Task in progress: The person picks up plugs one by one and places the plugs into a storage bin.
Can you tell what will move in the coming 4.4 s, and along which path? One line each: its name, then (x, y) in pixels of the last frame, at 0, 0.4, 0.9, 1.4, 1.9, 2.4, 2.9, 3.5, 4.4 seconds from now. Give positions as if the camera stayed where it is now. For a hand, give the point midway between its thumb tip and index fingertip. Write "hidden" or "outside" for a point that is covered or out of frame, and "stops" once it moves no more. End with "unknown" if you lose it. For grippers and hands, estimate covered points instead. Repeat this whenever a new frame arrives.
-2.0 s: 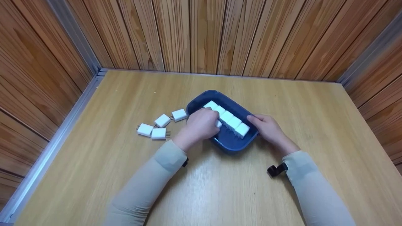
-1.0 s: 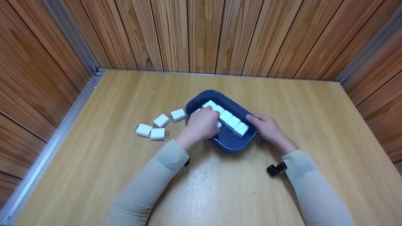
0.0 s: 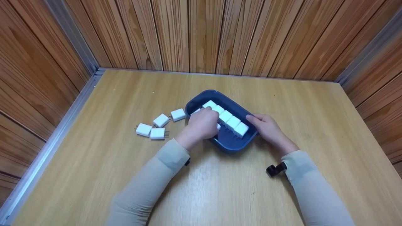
left hand: (220, 125) (220, 125) (222, 124) (222, 109) (211, 97) (190, 98) (172, 106) (168, 117) (167, 134)

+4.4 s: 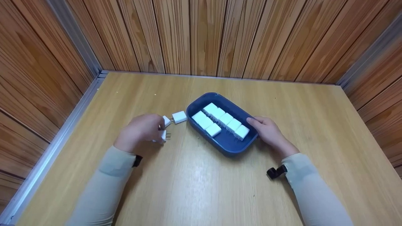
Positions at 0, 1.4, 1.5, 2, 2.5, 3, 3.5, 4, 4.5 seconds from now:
white plug adapter: (161, 136) (167, 136) (167, 135) (169, 131) (173, 124) (180, 119) (189, 118) (200, 119) (209, 121)
left hand: (168, 137) (170, 134) (171, 134) (174, 132) (177, 126) (182, 123) (193, 121) (203, 123) (213, 122)

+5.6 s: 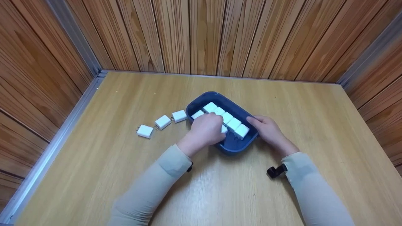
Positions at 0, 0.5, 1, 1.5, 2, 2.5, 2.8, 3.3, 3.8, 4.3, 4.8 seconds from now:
left hand: (226, 130) (228, 133) (228, 134) (228, 134) (228, 135) (229, 135) (231, 132) (225, 117) (208, 105) (185, 101) (168, 103)

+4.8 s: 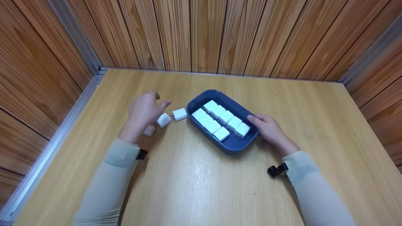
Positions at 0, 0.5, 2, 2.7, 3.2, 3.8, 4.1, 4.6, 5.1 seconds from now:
white plug adapter: (149, 131) (149, 131) (147, 132) (142, 131) (151, 119) (161, 111) (172, 110) (188, 112) (206, 114)
left hand: (169, 101) (154, 113) (153, 129) (149, 125) (153, 118) (165, 109) (176, 109) (193, 111) (211, 114)

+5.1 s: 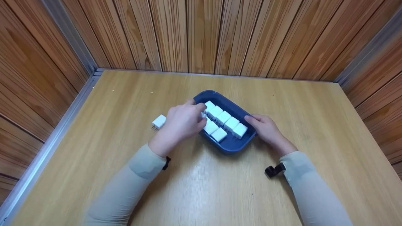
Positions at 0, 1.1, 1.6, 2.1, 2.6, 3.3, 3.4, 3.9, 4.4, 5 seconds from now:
white plug adapter: (203, 116) (229, 131) (232, 134) (235, 137) (234, 139) (234, 140) (234, 140) (234, 140) (231, 141) (227, 142)
left hand: (209, 114) (234, 127) (236, 133) (238, 136) (237, 136) (236, 138) (236, 138) (237, 138) (237, 135) (223, 115)

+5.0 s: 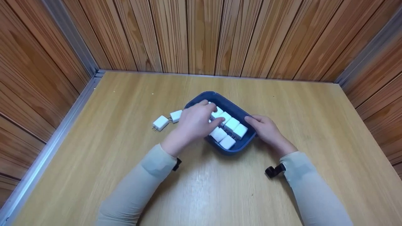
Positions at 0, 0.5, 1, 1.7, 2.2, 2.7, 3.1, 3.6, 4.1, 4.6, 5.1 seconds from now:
white plug adapter: (176, 116) (176, 116) (176, 116) (176, 116) (180, 115) (180, 115) (180, 114) (178, 109) (176, 104) (179, 99) (187, 98)
left hand: (224, 116) (194, 95) (179, 96) (183, 111) (184, 114) (185, 115) (184, 114) (182, 111) (181, 105) (182, 100) (192, 98)

